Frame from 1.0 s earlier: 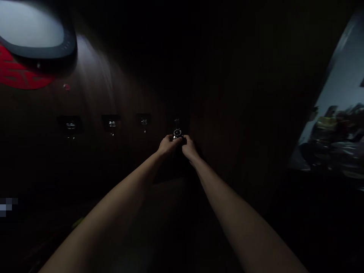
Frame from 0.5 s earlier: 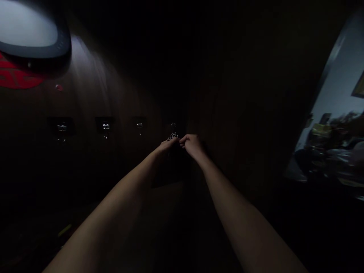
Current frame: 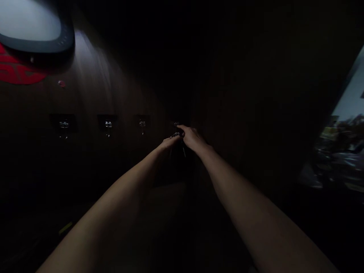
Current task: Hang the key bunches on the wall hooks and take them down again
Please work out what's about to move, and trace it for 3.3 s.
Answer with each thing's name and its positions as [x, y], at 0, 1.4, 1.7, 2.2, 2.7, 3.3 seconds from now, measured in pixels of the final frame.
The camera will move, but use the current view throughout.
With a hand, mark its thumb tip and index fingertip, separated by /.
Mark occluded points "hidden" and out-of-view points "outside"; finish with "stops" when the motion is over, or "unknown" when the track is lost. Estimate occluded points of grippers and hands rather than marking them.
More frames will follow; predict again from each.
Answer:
key bunch with white and black fobs: [178, 140] [86, 247] [100, 226] [103, 224] stops
left hand: [183, 137]/[182, 137] [21, 269]/[36, 252] [30, 265]/[44, 258] [9, 252]/[17, 257] [8, 253]/[19, 252] [11, 253]/[22, 253]
right hand: [182, 135]/[176, 126] [101, 252]/[90, 241] [102, 242]/[97, 226] [106, 238]/[101, 223] stops

